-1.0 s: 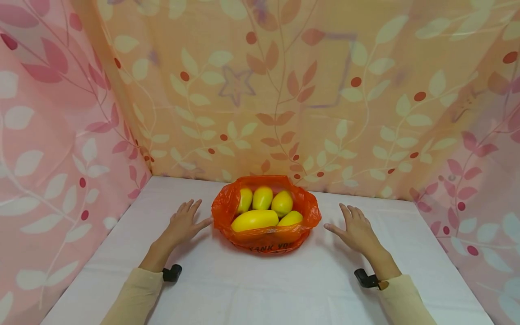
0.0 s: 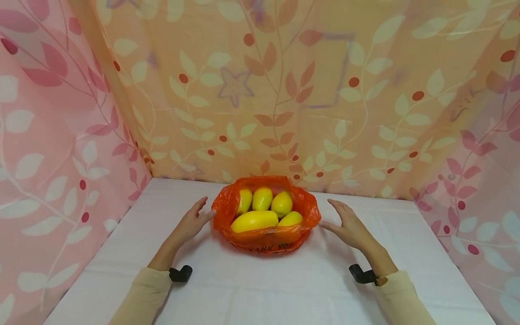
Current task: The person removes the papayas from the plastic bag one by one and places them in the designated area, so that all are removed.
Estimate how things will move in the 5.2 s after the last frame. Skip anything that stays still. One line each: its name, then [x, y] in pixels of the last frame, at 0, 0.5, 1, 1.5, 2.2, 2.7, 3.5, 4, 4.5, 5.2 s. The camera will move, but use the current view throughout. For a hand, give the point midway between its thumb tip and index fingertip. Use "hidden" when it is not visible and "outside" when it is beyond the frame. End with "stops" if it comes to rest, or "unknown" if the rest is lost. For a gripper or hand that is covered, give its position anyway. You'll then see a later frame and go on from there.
left hand: [209, 204] [213, 201] [214, 197] [215, 193] [222, 190] [226, 190] [239, 204] [238, 205] [235, 204] [231, 202]
right hand: [324, 212] [320, 208] [313, 205] [300, 201] [286, 201] [274, 202] [259, 206] [255, 209] [252, 211] [249, 222]

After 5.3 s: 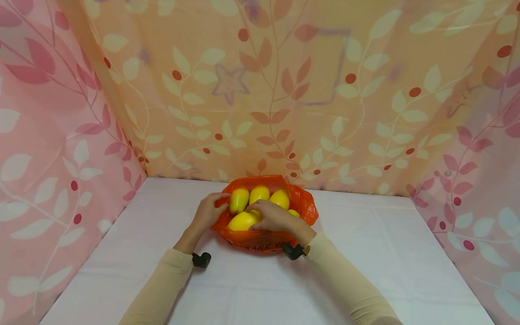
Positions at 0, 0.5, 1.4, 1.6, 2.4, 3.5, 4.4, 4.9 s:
large yellow papaya: [248, 221] [248, 222] [247, 222] [247, 223] [247, 221] [264, 198] [300, 179] [319, 178]
right hand: [246, 222] [246, 223] [245, 222] [245, 223] [245, 222] [264, 198] [301, 178] [319, 177]

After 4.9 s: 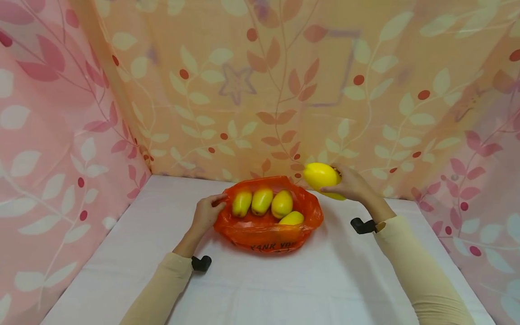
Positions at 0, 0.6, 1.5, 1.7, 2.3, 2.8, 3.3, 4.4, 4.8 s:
large yellow papaya: [324, 180] [335, 185] [342, 194] [342, 196] [342, 200] [341, 203] stops
right hand: [325, 179] [335, 183] [343, 193] [343, 195] [340, 199] [338, 197] [338, 197] [336, 191] [332, 185]

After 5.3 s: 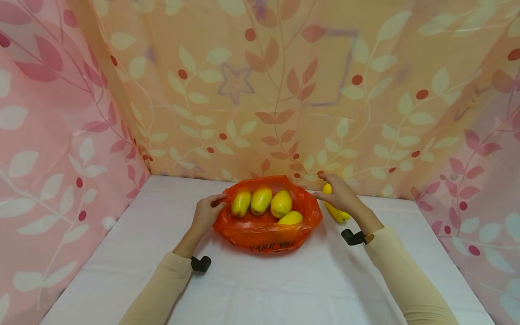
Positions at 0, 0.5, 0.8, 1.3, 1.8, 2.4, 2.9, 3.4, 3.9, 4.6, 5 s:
right hand: [315, 186] [305, 191] [300, 194] [291, 202] [286, 211] [285, 225] stops

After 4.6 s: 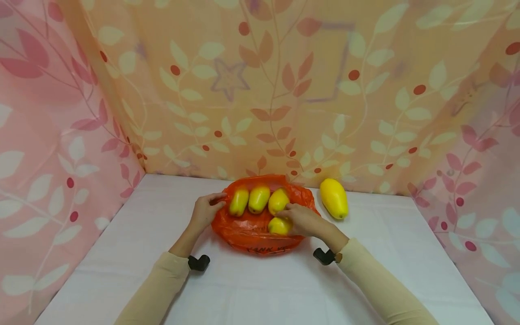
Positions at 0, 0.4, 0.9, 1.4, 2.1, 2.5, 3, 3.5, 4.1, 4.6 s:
greenish-yellow papaya: [282, 227] [282, 226] [282, 226] [281, 226] [281, 227] [282, 222] [285, 213] [292, 205] [298, 200] [305, 194]
right hand: [280, 226] [279, 226] [278, 227] [277, 226] [277, 226] [280, 222] [282, 214] [289, 205] [293, 200] [300, 194]

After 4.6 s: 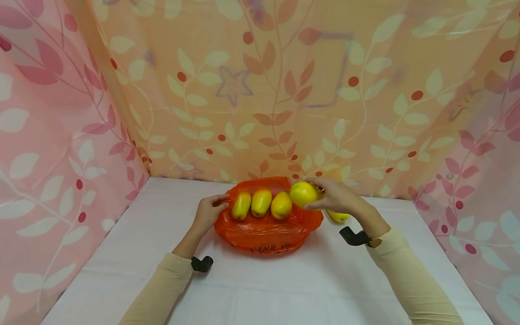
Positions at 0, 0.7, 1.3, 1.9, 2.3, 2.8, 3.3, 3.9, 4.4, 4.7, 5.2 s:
greenish-yellow papaya: [306, 196] [316, 190] [324, 188] [334, 186] [341, 185] [351, 183] [360, 186] [364, 190] [362, 195] [361, 198] [360, 203]
right hand: [301, 196] [311, 190] [320, 185] [330, 183] [338, 181] [348, 178] [359, 179] [365, 183] [362, 188] [358, 192] [359, 197]

